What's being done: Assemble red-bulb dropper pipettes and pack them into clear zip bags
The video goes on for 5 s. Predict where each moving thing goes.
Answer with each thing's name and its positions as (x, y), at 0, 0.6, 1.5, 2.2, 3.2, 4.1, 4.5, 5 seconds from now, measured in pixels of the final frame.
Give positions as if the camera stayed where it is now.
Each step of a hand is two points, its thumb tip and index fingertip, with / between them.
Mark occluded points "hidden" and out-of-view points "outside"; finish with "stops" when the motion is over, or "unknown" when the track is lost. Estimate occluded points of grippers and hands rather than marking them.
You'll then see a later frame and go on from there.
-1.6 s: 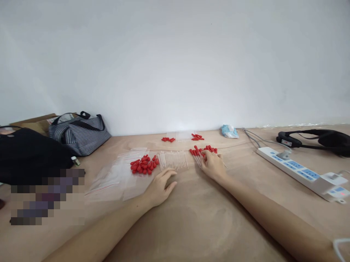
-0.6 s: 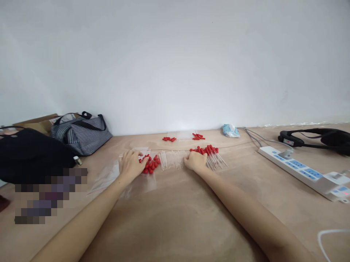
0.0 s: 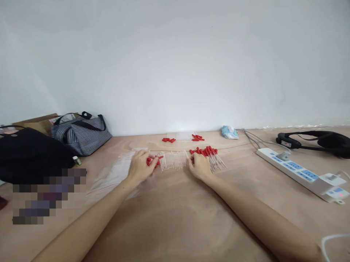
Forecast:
red rubber bulb: (160, 158) (179, 182) (178, 185) (179, 186) (199, 152) hidden hidden hidden
clear glass pipette tube: (188, 156) (190, 179) (188, 184) (186, 186) (203, 159) hidden hidden hidden
red rubber bulb: hidden hidden hidden hidden hidden hidden (166, 167) (178, 182)
clear glass pipette tube: hidden hidden hidden hidden hidden hidden (196, 166) (190, 179)
left hand: (157, 159)/(155, 161) (183, 187)/(185, 179) (183, 185)/(184, 190) (183, 186)/(185, 188) (179, 184)/(183, 178) (149, 154)/(147, 154) (170, 167)/(167, 169) (178, 184)/(181, 180)
right hand: (190, 159)/(191, 161) (196, 181)/(190, 178) (196, 183)/(187, 183) (188, 186)/(186, 188) (201, 155)/(201, 157) (187, 156)/(188, 159) (200, 171)/(201, 173) (197, 180)/(191, 179)

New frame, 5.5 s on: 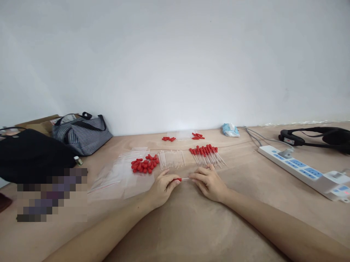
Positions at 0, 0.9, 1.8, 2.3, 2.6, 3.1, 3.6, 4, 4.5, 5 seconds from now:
red rubber bulb: (178, 180) (178, 183) (176, 187) (177, 181) (208, 155) (208, 150) hidden hidden hidden hidden
clear glass pipette tube: (187, 178) (186, 181) (184, 186) (185, 182) (213, 161) hidden hidden hidden hidden hidden
red rubber bulb: hidden hidden hidden hidden hidden hidden hidden hidden (156, 155) (178, 182)
clear glass pipette tube: hidden hidden hidden hidden hidden hidden hidden hidden (189, 159) (190, 180)
red rubber bulb: hidden hidden hidden hidden hidden hidden hidden hidden (159, 152) (163, 144)
left hand: (179, 181)/(182, 183) (179, 183)/(182, 188) (181, 187)/(182, 189) (180, 182)/(183, 179) (179, 185)/(180, 171) (180, 185)/(183, 179) (175, 177)/(177, 176) (152, 153)/(144, 157) (158, 156)/(156, 160) (177, 184)/(181, 181)
right hand: (195, 180)/(187, 178) (198, 179)/(188, 178) (188, 186)/(185, 190) (189, 185)/(187, 187) (206, 159)/(203, 158) (208, 155)/(210, 151) (187, 156)/(190, 158) (185, 157)/(187, 159) (192, 162)/(191, 163) (196, 181)/(193, 182)

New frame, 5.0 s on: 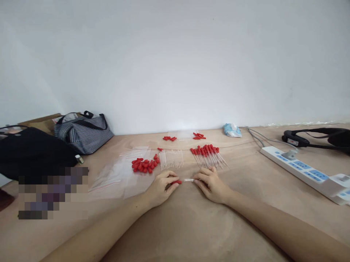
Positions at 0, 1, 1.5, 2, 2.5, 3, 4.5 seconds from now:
red rubber bulb: (178, 182) (177, 182) (177, 187) (177, 184) (200, 152) hidden hidden
red rubber bulb: (160, 149) (160, 149) (160, 149) (160, 149) (160, 149) (160, 149) (172, 180)
left hand: (177, 184)/(182, 181) (179, 182)/(180, 186) (180, 188)/(182, 191) (180, 185)/(183, 184) (177, 183)/(180, 178) (164, 155)/(164, 156) (174, 183)/(176, 181)
right hand: (197, 181)/(193, 182) (194, 184)/(189, 185) (193, 186)/(189, 189) (190, 187)/(188, 189) (199, 154)/(199, 154) (189, 155)/(190, 157) (194, 182)/(190, 181)

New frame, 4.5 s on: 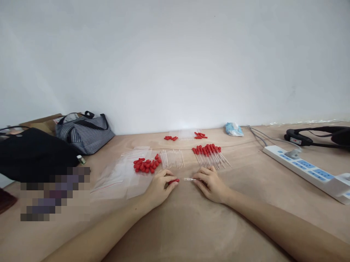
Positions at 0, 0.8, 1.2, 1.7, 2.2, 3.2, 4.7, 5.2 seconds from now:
red rubber bulb: (176, 180) (176, 180) (178, 187) (179, 190) (190, 157) hidden (187, 152) (187, 152)
clear glass pipette tube: (190, 179) (185, 180) (187, 185) (186, 189) (196, 164) hidden (190, 162) (190, 162)
left hand: (176, 183)/(179, 181) (179, 181)/(182, 183) (180, 187)/(183, 189) (182, 190)/(184, 191) (174, 181)/(176, 175) (158, 165)/(153, 165) (180, 183)/(183, 184) (181, 185)/(183, 188)
right hand: (196, 181)/(192, 181) (191, 184)/(189, 184) (193, 185)/(190, 188) (189, 187)/(188, 191) (197, 167)/(193, 161) (183, 157)/(185, 158) (195, 185)/(192, 184) (196, 185)/(192, 188)

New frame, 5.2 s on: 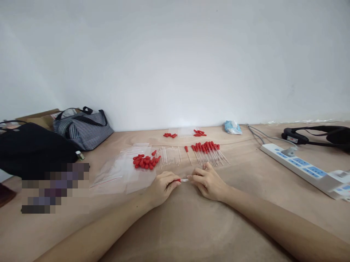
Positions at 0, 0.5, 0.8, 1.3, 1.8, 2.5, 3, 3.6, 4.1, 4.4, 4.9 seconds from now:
red rubber bulb: (177, 180) (177, 184) (179, 183) (194, 148) (190, 148) hidden hidden hidden hidden hidden hidden
clear glass pipette tube: (185, 180) (186, 183) (185, 183) (198, 155) hidden hidden hidden hidden hidden hidden hidden
red rubber bulb: hidden hidden hidden hidden hidden (158, 159) (172, 171) (176, 176) (176, 175) (176, 175) (175, 180)
clear glass pipette tube: hidden hidden hidden hidden hidden hidden (183, 149) (188, 174) (185, 174) (185, 175) (184, 180)
left hand: (179, 181)/(182, 184) (180, 185)/(182, 187) (180, 183)/(183, 186) (175, 182)/(180, 176) (176, 182)/(181, 176) (160, 159)/(156, 159) (168, 171)/(168, 172) (175, 177)/(179, 176) (176, 176)/(181, 177) (176, 176)/(180, 178) (178, 180)/(179, 184)
right hand: (195, 181)/(190, 184) (191, 184)/(187, 185) (188, 184)/(184, 186) (198, 156)/(197, 154) (192, 152)/(194, 152) (182, 152)/(183, 154) (187, 154)/(187, 153) (195, 176)/(190, 175) (192, 177)/(185, 175) (192, 178)/(185, 175) (191, 182)/(186, 182)

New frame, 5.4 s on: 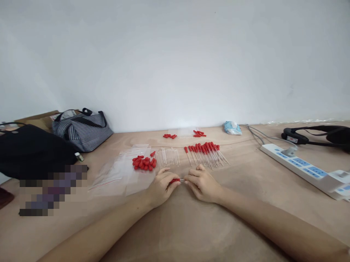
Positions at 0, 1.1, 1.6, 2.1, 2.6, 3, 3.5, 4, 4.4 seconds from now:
red rubber bulb: (176, 180) (194, 151) hidden hidden hidden hidden hidden hidden hidden
clear glass pipette tube: hidden hidden hidden (178, 152) (193, 171) (188, 178) (186, 180) (185, 182) (187, 184)
left hand: (178, 181)/(180, 184) (177, 182)/(182, 178) (151, 157)/(148, 157) (152, 151)/(148, 154) (172, 182)/(172, 184) (178, 181)/(181, 182) (179, 181)/(180, 184) (178, 182)/(179, 185) (179, 185)/(179, 188)
right hand: (187, 183)/(183, 184) (193, 153)/(192, 153) (178, 155)/(181, 158) (180, 154)/(182, 157) (200, 174)/(195, 170) (196, 179)/(191, 179) (195, 180)/(186, 179) (195, 181)/(187, 181) (192, 184)/(189, 187)

